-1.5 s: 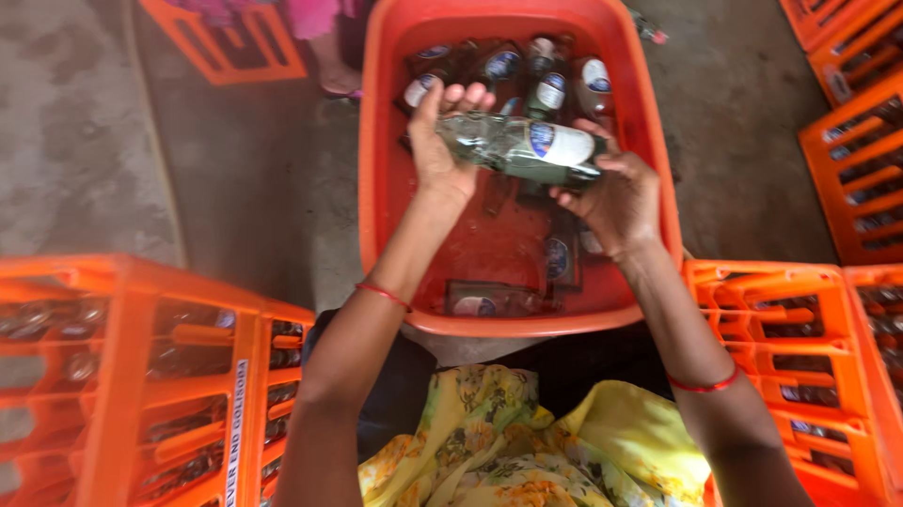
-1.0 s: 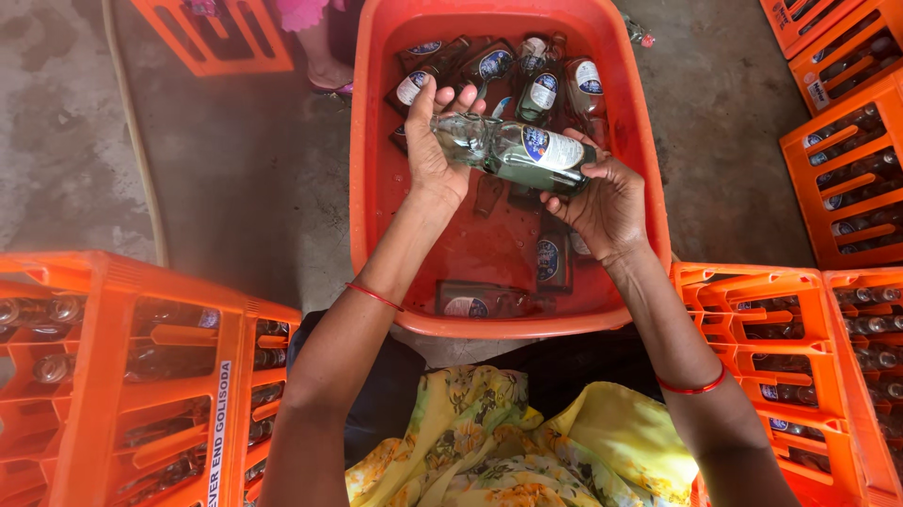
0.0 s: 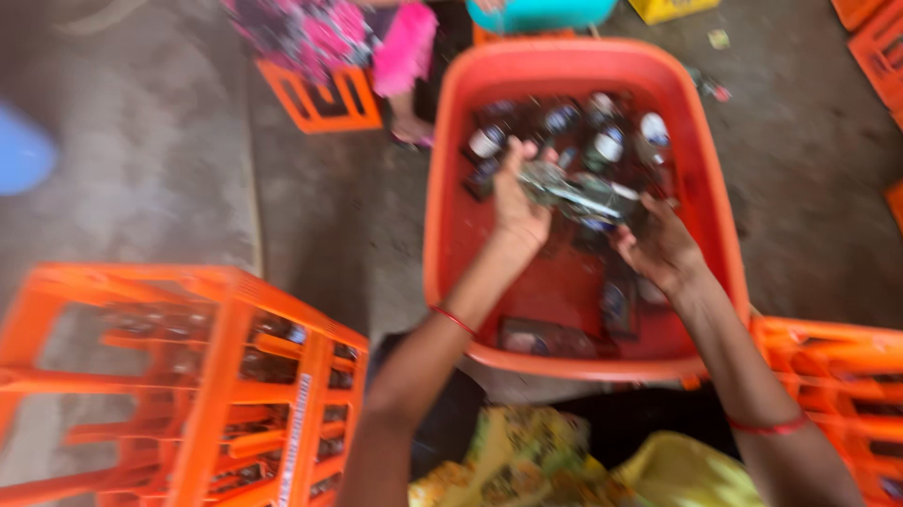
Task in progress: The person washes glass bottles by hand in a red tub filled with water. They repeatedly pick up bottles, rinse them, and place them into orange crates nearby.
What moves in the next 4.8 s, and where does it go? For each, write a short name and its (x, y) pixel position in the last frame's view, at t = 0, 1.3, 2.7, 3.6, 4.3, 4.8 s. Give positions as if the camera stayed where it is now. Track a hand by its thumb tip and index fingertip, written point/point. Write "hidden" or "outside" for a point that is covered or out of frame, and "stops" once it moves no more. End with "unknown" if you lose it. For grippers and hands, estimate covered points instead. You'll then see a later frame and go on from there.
glass soda bottle with blue and white label: (581, 196) (605, 193) (608, 181) (613, 183) (606, 183) (602, 184)
left hand: (508, 140)/(527, 151) (513, 157)/(534, 160) (532, 138)/(552, 137) (557, 145)/(554, 140) (504, 163)/(534, 160) (500, 168)/(525, 165)
right hand: (644, 193)/(623, 196) (664, 190)/(659, 198) (678, 179)/(651, 189) (676, 180)/(635, 191) (655, 184)/(678, 161) (650, 186)/(676, 160)

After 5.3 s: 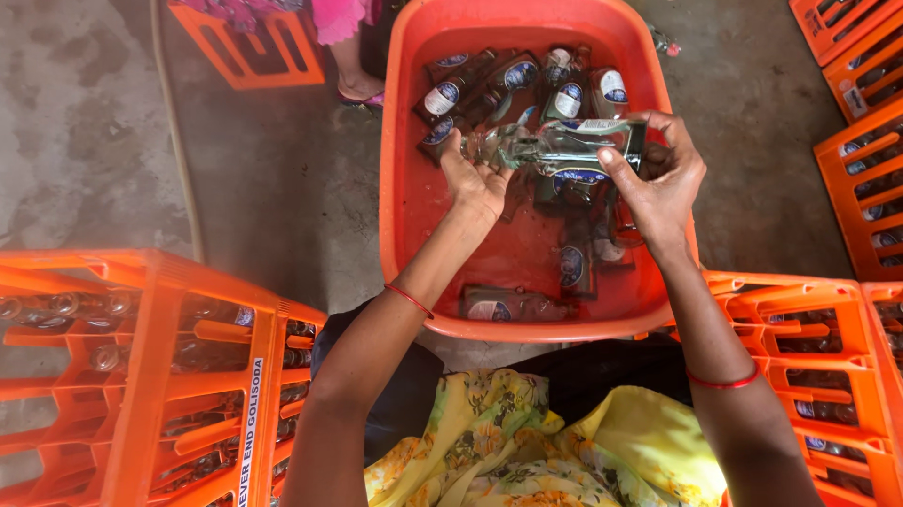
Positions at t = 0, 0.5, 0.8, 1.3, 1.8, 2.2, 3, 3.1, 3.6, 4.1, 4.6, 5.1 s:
glass soda bottle with blue and white label: (560, 148) (566, 137) (569, 139) (563, 142) (562, 148) (562, 149) (538, 178) (535, 177) (547, 164) (565, 146) (572, 146) (575, 150)
left hand: (452, 130)/(478, 130) (449, 120)/(478, 122) (451, 128)/(479, 129) (456, 138)/(482, 134) (453, 136)/(481, 132) (456, 143)/(484, 132) (448, 142)/(488, 123) (449, 141)/(487, 123) (454, 137)/(477, 128) (458, 129)/(492, 126) (471, 145)/(503, 138) (470, 140)/(499, 137)
right hand: (605, 150)/(633, 121) (631, 130)/(636, 130) (633, 127)/(632, 136) (623, 133)/(633, 125) (619, 144)/(635, 128) (613, 153)/(641, 124) (552, 222)/(593, 178) (551, 221)/(592, 178) (570, 194)/(615, 144) (623, 142)/(631, 136) (609, 145)/(645, 114) (609, 153)/(659, 123)

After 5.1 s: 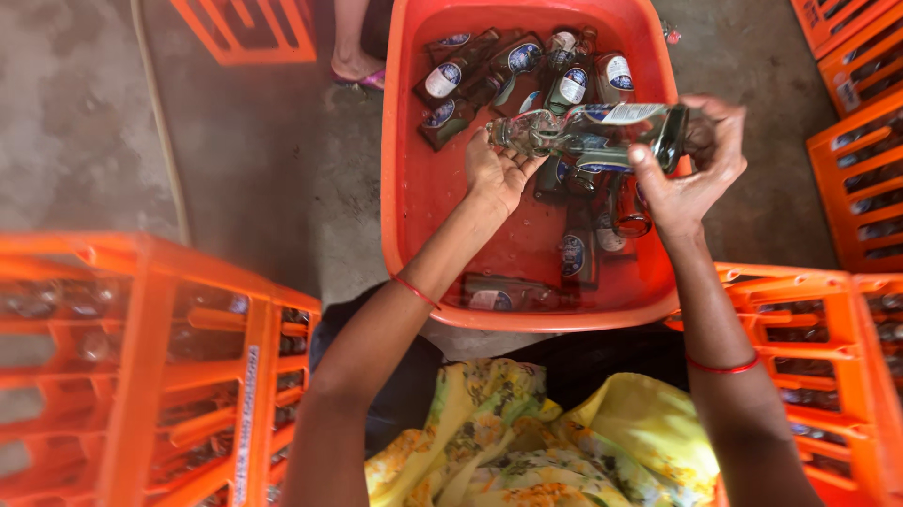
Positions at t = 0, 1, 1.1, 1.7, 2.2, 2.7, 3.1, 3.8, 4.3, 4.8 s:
glass soda bottle with blue and white label: (595, 135) (612, 116) (608, 120) (625, 127) (620, 124) (531, 206) (522, 235) (520, 216) (500, 223) (510, 228)
left hand: (483, 124)/(513, 122) (516, 82)/(536, 89) (509, 87)/(530, 95) (507, 112)/(524, 121) (498, 118)/(521, 127) (480, 155)/(476, 155) (501, 190)/(483, 188) (500, 225)/(480, 167) (472, 225)/(484, 204) (489, 212)/(492, 195)
right hand: (637, 138)/(690, 108) (705, 113)/(663, 124) (705, 109)/(675, 121) (712, 108)/(708, 104) (695, 115)/(719, 98) (546, 228)/(562, 203) (532, 278)/(540, 244) (522, 257)/(531, 214) (511, 243)/(498, 213) (506, 263)/(521, 214)

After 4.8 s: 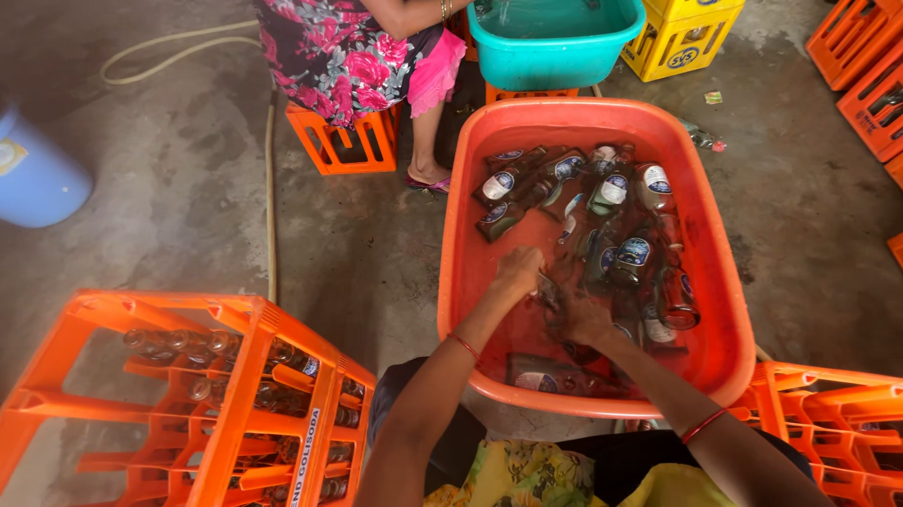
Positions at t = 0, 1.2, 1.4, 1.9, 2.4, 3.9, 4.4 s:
glass soda bottle with blue and white label: (553, 300) (555, 292) (623, 215) (599, 260) (605, 220) (598, 226) (595, 234)
left hand: (534, 285)/(537, 270) (510, 313)/(510, 301) (527, 300)/(521, 286) (594, 237)/(581, 218) (535, 202)/(549, 213) (526, 215)/(560, 224) (536, 228)/(577, 230)
right hand: (550, 332)/(564, 287) (570, 318)/(568, 279) (596, 270)/(621, 222) (609, 300)/(606, 230) (627, 230)/(649, 189) (595, 241)/(630, 184) (587, 250)/(619, 192)

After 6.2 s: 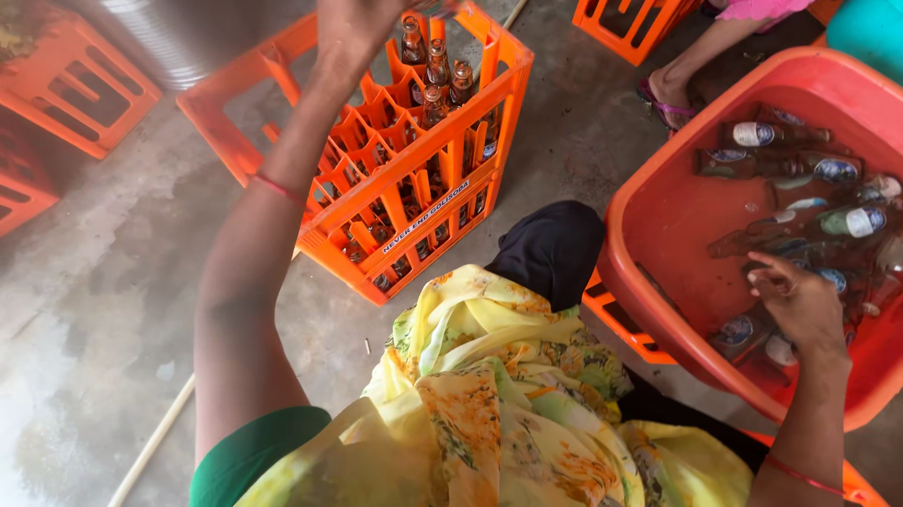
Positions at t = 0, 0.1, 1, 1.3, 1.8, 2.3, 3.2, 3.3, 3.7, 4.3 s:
glass soda bottle with blue and white label: (682, 344) (682, 344) (682, 344) (682, 344) (687, 368) (760, 282) (780, 233) (787, 223) (810, 270) (807, 276)
right hand: (757, 282)/(753, 257) (753, 286)/(753, 263) (786, 350)/(783, 350) (744, 338)/(754, 333) (805, 322)/(795, 323) (822, 290)/(809, 269) (716, 267)/(732, 256) (718, 262)/(760, 248) (753, 318)/(735, 283) (723, 309)/(739, 290)

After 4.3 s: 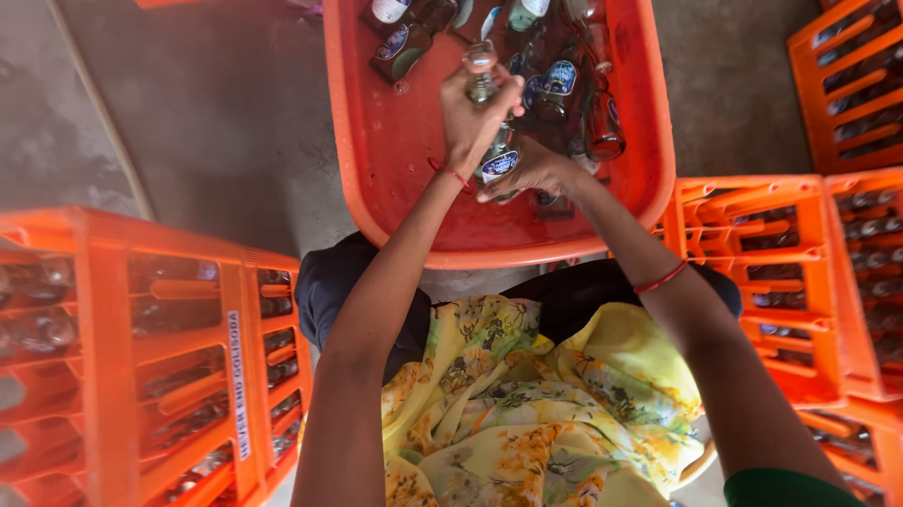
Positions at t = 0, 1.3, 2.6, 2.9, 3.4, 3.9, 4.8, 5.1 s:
glass soda bottle with blue and white label: (491, 127) (606, 65) (527, 63) (518, 43) (532, 78) (555, 81) (478, 175) (491, 118)
left hand: (517, 77)/(512, 83) (517, 110)/(510, 80) (409, 32)/(426, 52) (418, 10)/(430, 1) (494, 45)/(501, 14) (519, 62)/(524, 21) (471, 118)/(450, 120) (490, 77)/(464, 69)
right hand: (483, 199)/(480, 159) (578, 94)/(621, 35) (612, 20)/(607, 11) (607, 36)/(589, 24) (618, 54)/(583, 57) (623, 30)/(588, 41) (492, 221)/(482, 186) (498, 179)/(510, 105)

